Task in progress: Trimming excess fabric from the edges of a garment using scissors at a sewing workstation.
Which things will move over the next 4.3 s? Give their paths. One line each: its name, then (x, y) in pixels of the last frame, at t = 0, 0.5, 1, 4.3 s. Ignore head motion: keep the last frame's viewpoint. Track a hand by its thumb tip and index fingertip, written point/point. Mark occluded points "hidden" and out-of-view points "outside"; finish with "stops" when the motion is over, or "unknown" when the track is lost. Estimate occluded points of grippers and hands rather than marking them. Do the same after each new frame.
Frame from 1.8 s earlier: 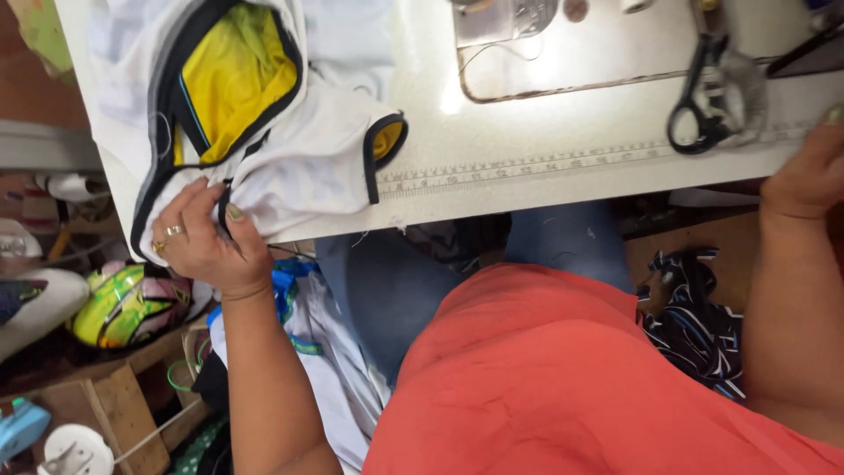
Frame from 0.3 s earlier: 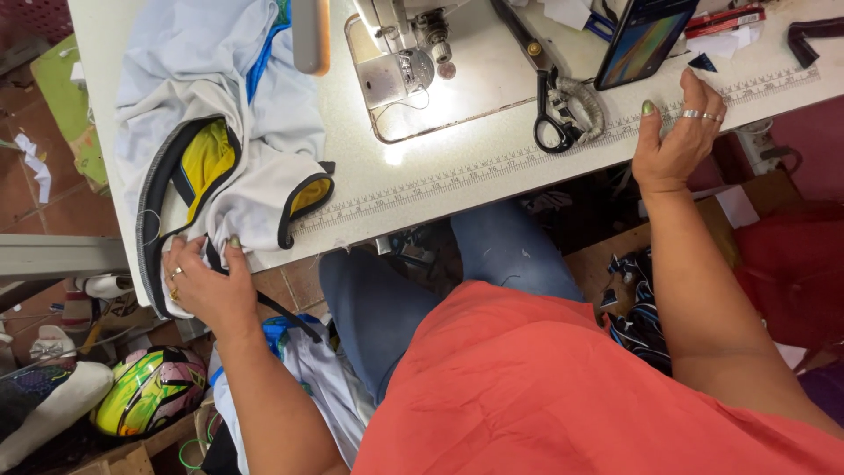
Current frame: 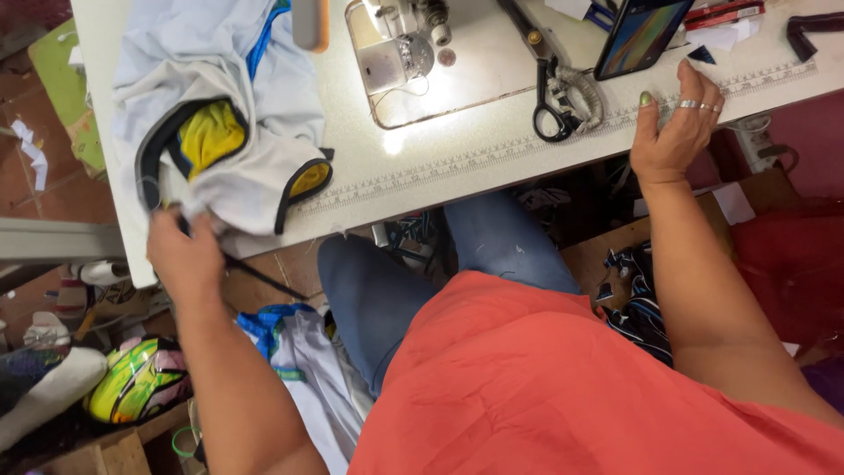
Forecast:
white jersey with yellow lining and black trim: (222, 125) (260, 158) (263, 168) (26, 379)
large black-handled tailor's scissors: (543, 58) (543, 58) (543, 58) (563, 94)
left hand: (198, 214)/(182, 212) (226, 222)/(209, 208) (293, 264)/(272, 280) outside
right hand: (652, 94)/(683, 64) (595, 151)/(611, 114) (546, 140)/(546, 124) (567, 90)/(593, 107)

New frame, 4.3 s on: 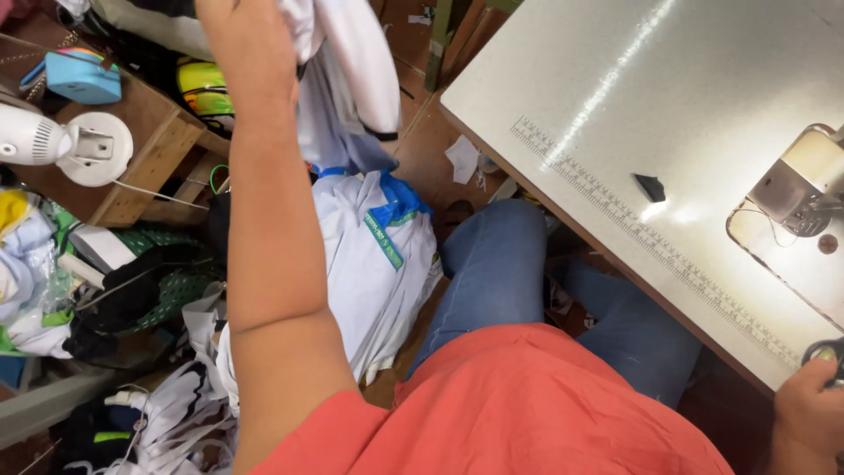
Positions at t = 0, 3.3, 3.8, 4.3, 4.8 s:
white jersey with yellow lining and black trim: (336, 73) outside stops
white jersey with black trim and blue-green hem: (369, 270) hidden (751, 83) (731, 118) outside
large black-handled tailor's scissors: (828, 359) outside outside outside outside
right hand: (833, 360)/(825, 387) (803, 384)/outside (802, 390)/outside (801, 388)/outside (802, 420)/outside

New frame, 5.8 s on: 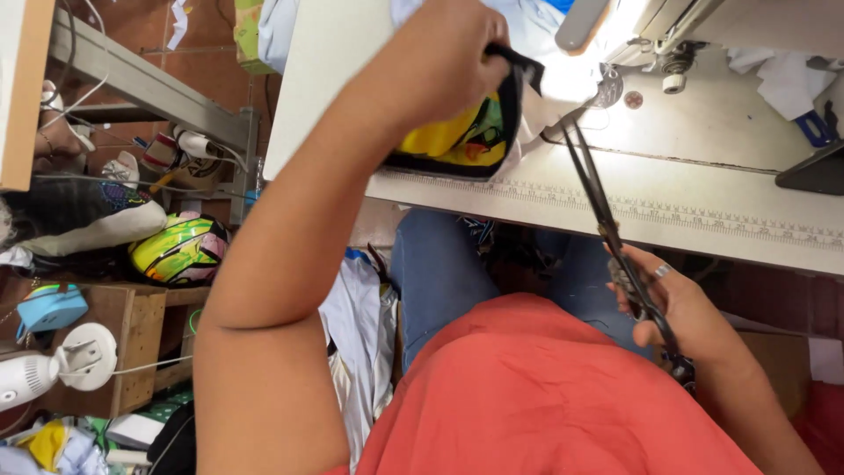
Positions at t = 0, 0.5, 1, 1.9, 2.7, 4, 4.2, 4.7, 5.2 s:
white jersey with black trim and blue-green hem: (508, 79) (492, 68) (494, 64) (439, 105) (415, 118) (406, 123) (409, 125) (409, 127) (410, 133)
large black-handled tailor's scissors: (611, 237) (561, 198) (572, 200) (531, 211) (533, 230) (517, 210) (521, 215) (529, 228) (528, 230)
left hand: (502, 64)/(499, 71) (499, 101)/(500, 113) (506, 110)/(504, 121) (226, 160)/(219, 154) (398, 164)/(424, 185) (409, 191)/(405, 173) (419, 194)/(416, 187) (425, 204)/(411, 180) (429, 208)/(416, 192)
right hand: (641, 339)/(616, 248) (571, 303)/(571, 205) (574, 288)/(587, 222) (539, 272)/(551, 217) (550, 302)/(555, 227) (526, 277)/(541, 206) (528, 281)/(545, 209) (539, 298)/(550, 227) (541, 298)/(547, 232)

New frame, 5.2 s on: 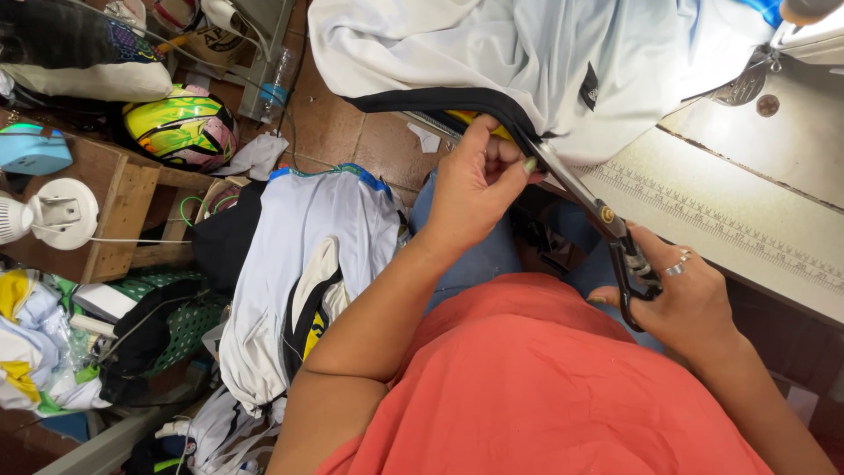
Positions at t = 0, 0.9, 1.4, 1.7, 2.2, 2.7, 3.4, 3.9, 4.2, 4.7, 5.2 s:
white jersey with black trim and blue-green hem: (541, 66) (535, 69) (536, 71) (543, 69) (548, 70) (551, 72) (557, 73) (563, 73) (568, 76) (572, 71) (629, 67)
large black-handled tailor's scissors: (608, 219) (589, 205) (599, 217) (596, 206) (587, 202) (588, 197) (602, 219) (594, 206) (593, 200) (594, 197) (644, 202)
left hand: (528, 165)/(518, 142) (508, 164)/(469, 102) (474, 123)/(462, 115) (473, 119)/(465, 103) (497, 155)/(487, 119) (523, 179)/(473, 100) (486, 124)/(473, 89) (515, 152)/(482, 90) (526, 171)/(492, 95) (553, 195)/(495, 100) (606, 68)/outside
right hand: (595, 295)/(629, 228) (574, 284)/(615, 211) (590, 290)/(627, 225) (580, 285)/(625, 209) (565, 277)/(619, 204) (567, 278)/(616, 203) (584, 292)/(627, 227) (574, 280)/(622, 215) (567, 274)/(623, 203) (570, 270)/(622, 206) (604, 280)/(672, 219)

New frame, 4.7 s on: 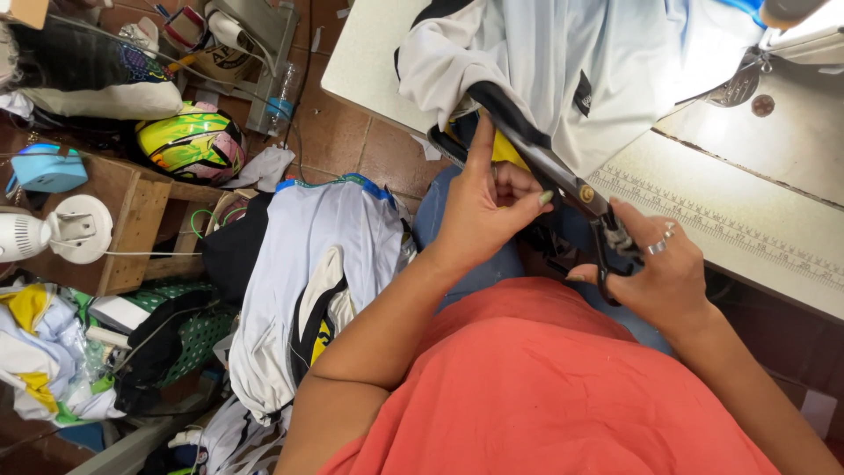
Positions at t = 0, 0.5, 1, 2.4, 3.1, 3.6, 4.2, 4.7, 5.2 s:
white jersey with black trim and blue-green hem: (561, 77) (613, 72) (594, 70) (602, 75) (565, 97) (560, 100) (567, 95) (583, 82) (590, 86)
large black-handled tailor's scissors: (589, 199) (640, 203) (652, 225) (652, 221) (573, 249) (618, 285) (610, 279) (694, 265) (666, 254)
left hand: (546, 198)/(487, 107) (590, 73)/outside (598, 150)/(594, 83) (588, 237)/(608, 160) (488, 208)/(505, 223) (507, 198)/(499, 195) (548, 220)/(534, 221) (550, 143)/(530, 157) (575, 158)/(577, 136)
right hand: (569, 272)/(617, 207) (603, 282)/(668, 219) (608, 293)/(679, 238) (622, 298)/(669, 236) (644, 323)/(582, 262) (714, 375)/(617, 305) (656, 369)/(623, 298) (687, 325)/(699, 265) (637, 336)/(688, 259)

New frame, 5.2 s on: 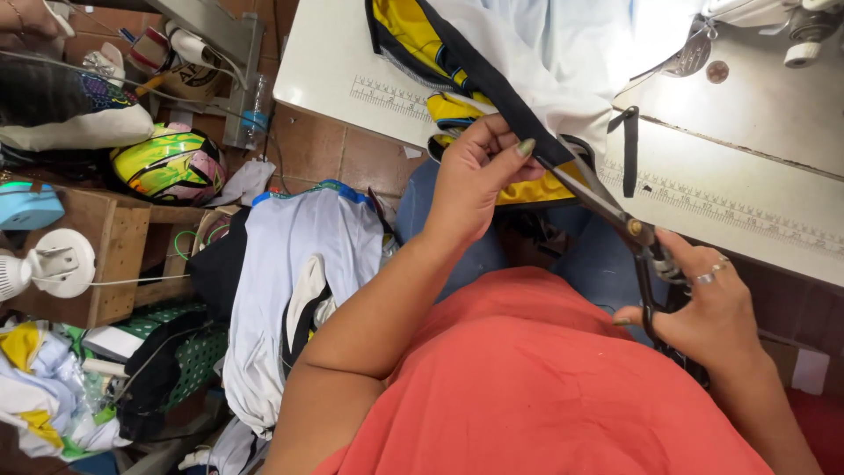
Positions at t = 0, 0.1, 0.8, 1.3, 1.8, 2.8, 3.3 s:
large black-handled tailor's scissors: (637, 232) (626, 229) (625, 222) (620, 215) (616, 210) stops
left hand: (528, 146)/(529, 124) (533, 149)/(534, 126) (537, 170)/(546, 128) (557, 184)/(530, 110) (570, 207)/(532, 118) (544, 177)/(521, 112) (544, 194)/(515, 101)
right hand: (617, 318)/(658, 235) (607, 314)/(649, 232) (604, 298)/(661, 224) (597, 295)/(653, 219) (596, 290)/(646, 217) stops

